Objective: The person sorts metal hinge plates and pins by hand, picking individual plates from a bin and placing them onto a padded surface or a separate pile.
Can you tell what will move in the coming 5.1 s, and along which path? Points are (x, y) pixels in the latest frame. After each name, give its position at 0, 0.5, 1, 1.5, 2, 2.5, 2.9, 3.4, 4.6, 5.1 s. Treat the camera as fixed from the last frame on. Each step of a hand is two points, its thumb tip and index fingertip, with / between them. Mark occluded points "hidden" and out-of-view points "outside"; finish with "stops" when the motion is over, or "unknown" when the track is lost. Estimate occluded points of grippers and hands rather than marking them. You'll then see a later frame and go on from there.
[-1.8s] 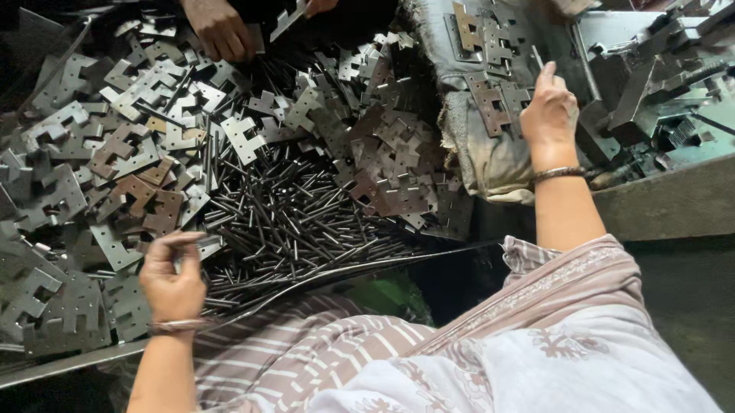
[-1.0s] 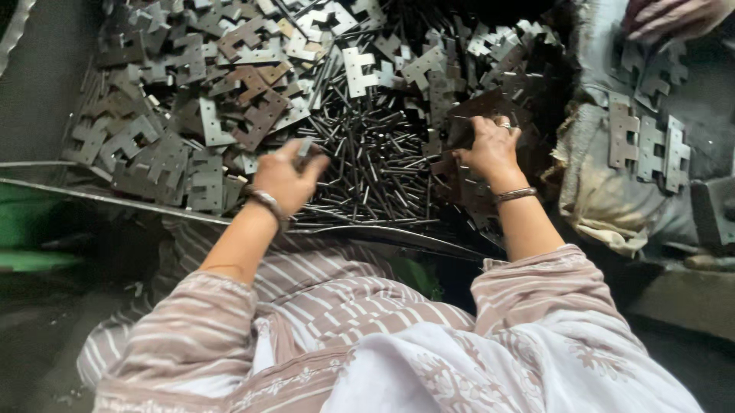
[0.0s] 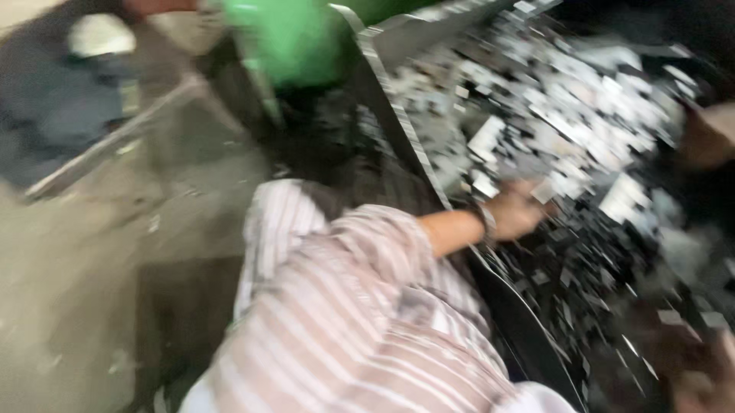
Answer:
notched metal hinge plate: (543, 192) (585, 250) (592, 254) outside outside outside outside hidden hidden hidden
dark metal hinge plate: (675, 309) (677, 298) (578, 277) (705, 342) outside outside hidden hidden hidden hidden
notched metal hinge plate: hidden hidden hidden (535, 167) (516, 207) (526, 164) (576, 226) (598, 247) outside outside
notched metal hinge plate: hidden hidden hidden hidden hidden (649, 373) (650, 372) (675, 367) outside hidden
left hand: (554, 210)/(554, 187) (576, 236)/(588, 239) (593, 248)/(593, 270) (501, 190)/(525, 168) (494, 209)/(506, 194) (507, 145)/(532, 124) (577, 237)/(568, 226) (585, 261)/(587, 244) (557, 196)/(574, 179) (553, 184)/(553, 168)
right hand: (602, 255)/(590, 253) (654, 295)/(687, 259) (562, 312)/(581, 271) (706, 385)/(721, 353) outside (663, 391)/(696, 365) (632, 380)/(678, 371) (689, 362)/(681, 340) outside outside

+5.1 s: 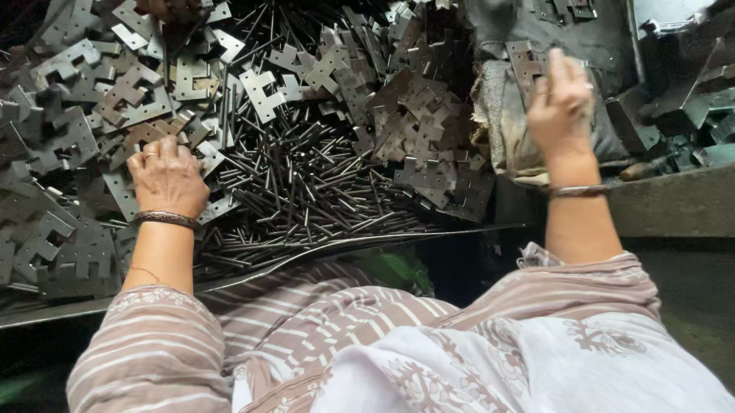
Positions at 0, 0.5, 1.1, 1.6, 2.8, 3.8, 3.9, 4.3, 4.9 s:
notched metal hinge plate: (554, 75) (578, 75) hidden hidden hidden hidden hidden hidden hidden
notched metal hinge plate: (167, 138) (197, 217) (158, 212) (161, 234) (201, 213) (556, 42) (595, 40) (555, 77) (555, 77)
notched metal hinge plate: hidden (409, 170) (386, 120) (331, 120) (236, 201) (555, 45) hidden hidden hidden
notched metal hinge plate: hidden hidden hidden hidden hidden (266, 212) (249, 205) (142, 194) (175, 224)
dark metal hinge plate: hidden hidden hidden hidden hidden hidden hidden (396, 92) (368, 120)
left hand: (202, 160)/(182, 154) (181, 193)/(213, 197) (186, 211)/(194, 170) (200, 222)/(199, 189) (266, 203)/(254, 180) (251, 217)/(251, 213) (232, 211)/(232, 209) (173, 187)/(175, 192) (199, 211)/(192, 194)
right hand: (542, 85)/(550, 59) (424, 177)/(424, 151) (393, 118)/(391, 94) (323, 132)/(324, 72) (276, 218)/(255, 197) (564, 73)/(575, 40) (587, 77)/(596, 48) (414, 105)/(411, 73) (387, 124)/(385, 112)

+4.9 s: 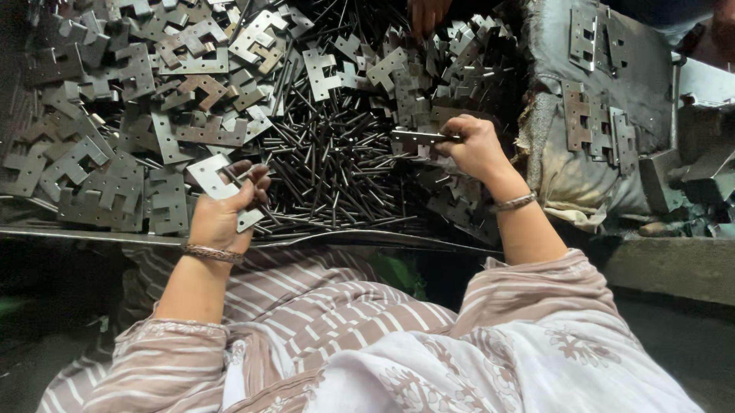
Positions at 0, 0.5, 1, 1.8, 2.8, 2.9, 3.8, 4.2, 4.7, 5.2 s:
notched metal hinge plate: (224, 189) (272, 201) (272, 197) (676, 125) (620, 139) (620, 139) hidden hidden hidden hidden
dark metal hinge plate: (425, 137) (342, 177) (286, 203) (675, 129) hidden hidden hidden hidden hidden hidden
notched metal hinge plate: hidden hidden hidden (243, 159) (255, 155) (302, 162) (286, 190) (442, 149) (683, 109) (614, 127)
dark metal hinge plate: hidden hidden hidden hidden (452, 97) (448, 105) (303, 193) (433, 152) (679, 112) hidden
notched metal hinge plate: hidden hidden hidden hidden hidden hidden hidden hidden (243, 160) (177, 140)
left hand: (249, 182)/(246, 164) (287, 191)/(302, 173) (259, 175)/(307, 178) (240, 186)/(228, 161) (278, 160)/(274, 157) (310, 176)/(293, 170) (263, 154)/(321, 163) (265, 143)/(244, 85) (244, 150)/(231, 128) (96, 124)/(139, 118)
right hand: (442, 145)/(443, 133) (370, 182)/(358, 171) (306, 239)/(279, 196) (662, 157)/(692, 124) (447, 126)/(443, 106) (443, 127)/(440, 107) (317, 221)/(295, 184) (456, 162)/(439, 127) (657, 149)/(680, 121) (458, 145)/(457, 120)

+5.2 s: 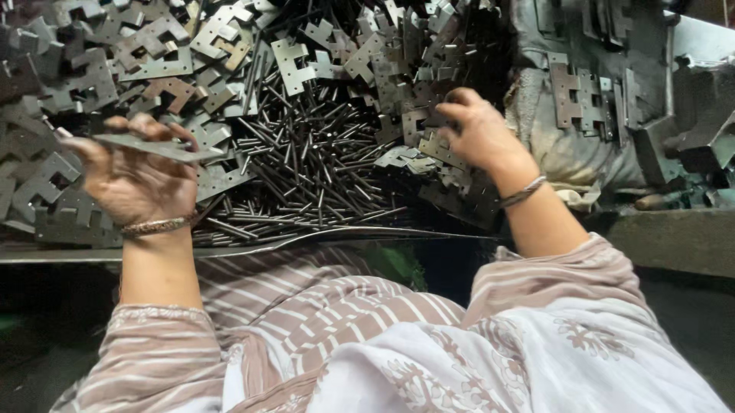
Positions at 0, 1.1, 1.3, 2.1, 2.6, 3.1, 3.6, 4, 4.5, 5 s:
notched metal hinge plate: (158, 147) (164, 169) (170, 192) (447, 100) (572, 75) hidden hidden hidden hidden hidden
dark metal hinge plate: (423, 120) (401, 139) (397, 131) (442, 104) (569, 77) hidden hidden hidden hidden hidden
notched metal hinge plate: hidden hidden hidden hidden (253, 169) (170, 165) (294, 136) (207, 154) (314, 165) (426, 132)
notched metal hinge plate: hidden hidden hidden hidden hidden hidden (391, 74) (377, 127) (316, 162) (419, 135)
left hand: (72, 137)/(117, 127) (187, 142)/(189, 140) (180, 172)/(183, 159) (254, 156)/(232, 119) (262, 187)/(253, 174) (183, 138)/(188, 129) (291, 151)/(292, 142) (212, 122)/(224, 124) (331, 178)/(312, 150) (205, 187)/(216, 169)
right hand: (449, 133)/(446, 108) (413, 154)/(403, 130) (410, 134)/(408, 115) (464, 131)/(456, 101) (577, 89)/(578, 63) (373, 111)/(391, 66) (394, 89)/(393, 71) (383, 131)/(378, 99) (338, 183)/(319, 140) (447, 140)/(437, 112)

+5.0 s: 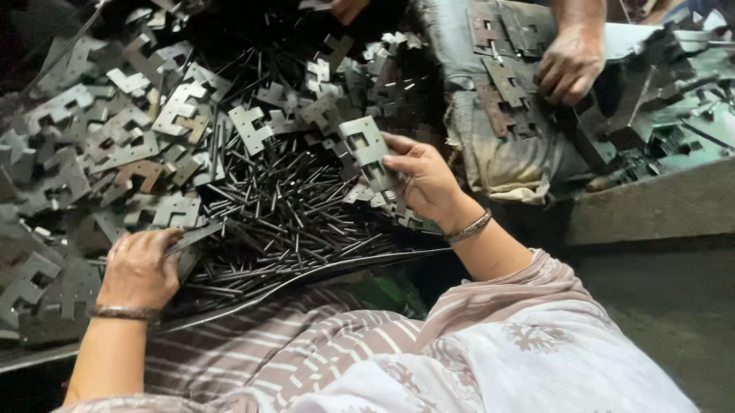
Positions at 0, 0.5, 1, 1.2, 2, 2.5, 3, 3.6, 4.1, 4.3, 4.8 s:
notched metal hinge plate: (369, 153) (539, 61) hidden hidden hidden hidden hidden hidden hidden hidden hidden
notched metal hinge plate: (363, 157) (536, 64) hidden hidden hidden hidden hidden hidden hidden hidden hidden
notched metal hinge plate: (193, 239) (193, 259) (28, 282) (168, 229) (206, 221) (206, 249) (214, 248) (327, 192) (581, 62) (598, 58) (515, 45)
dark metal hinge plate: hidden hidden hidden (342, 180) (337, 183) (305, 202) (219, 247) (325, 197) (576, 65) (595, 60) hidden
notched metal hinge plate: hidden hidden hidden hidden hidden hidden hidden hidden (234, 245) (221, 243) (103, 245)
left hand: (173, 252)/(179, 233) (183, 251)/(182, 243) outside (196, 232)/(181, 221) (213, 221)/(221, 219) (223, 237)/(227, 206) (171, 236)/(232, 211) (154, 295)/(118, 246) (220, 238)/(222, 230) (211, 238)/(210, 231) (22, 229)/(49, 204)
right hand: (389, 156)/(374, 132) (545, 90)/(560, 49) (420, 108)/(413, 88) (367, 200)/(342, 177) (348, 162)/(348, 157) (319, 205)/(303, 194) (255, 264)/(190, 259) (345, 189)/(329, 172) (574, 85)/(608, 56) (588, 88)/(613, 59) (521, 63)/(518, 48)

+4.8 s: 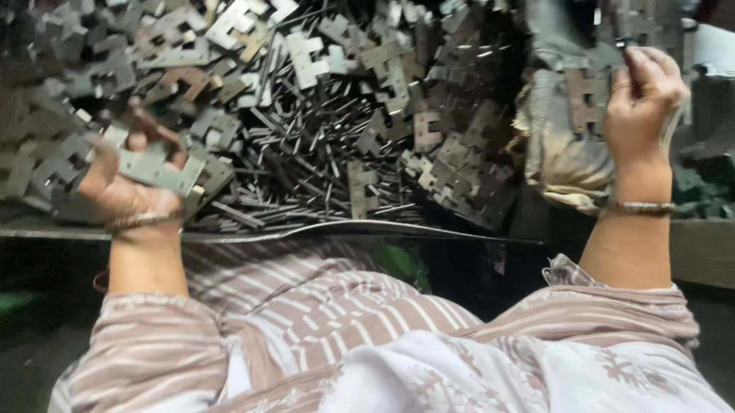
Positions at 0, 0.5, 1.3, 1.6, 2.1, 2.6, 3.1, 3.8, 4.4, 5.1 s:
notched metal hinge plate: (155, 164) (294, 193) (198, 169) (304, 186) (439, 109) (642, 85) (625, 99) hidden hidden hidden
notched metal hinge plate: (362, 188) (363, 168) (389, 137) (317, 172) (433, 113) (642, 88) hidden hidden hidden hidden
notched metal hinge plate: hidden hidden hidden hidden hidden (217, 163) (173, 156) (269, 163) (291, 158) (684, 65)
notched metal hinge plate: hidden hidden hidden hidden hidden hidden (424, 166) (444, 130) (305, 165) (680, 68)
left hand: (81, 127)/(109, 108) (279, 192)/(282, 193) (192, 134)/(205, 135) (274, 149)/(306, 145) (246, 198)/(227, 165) (246, 186)/(246, 180) (196, 184)/(173, 143) (269, 175)/(265, 163) (304, 151)/(315, 146) (274, 195)/(255, 172)
right hand: (625, 79)/(627, 61) (354, 184)/(367, 150) (397, 134)/(391, 109) (333, 182)/(310, 132) (455, 128)/(454, 92) (627, 116)/(656, 77) (442, 191)/(440, 157) (446, 113)/(448, 109) (337, 188)/(311, 164) (671, 92)/(719, 56)

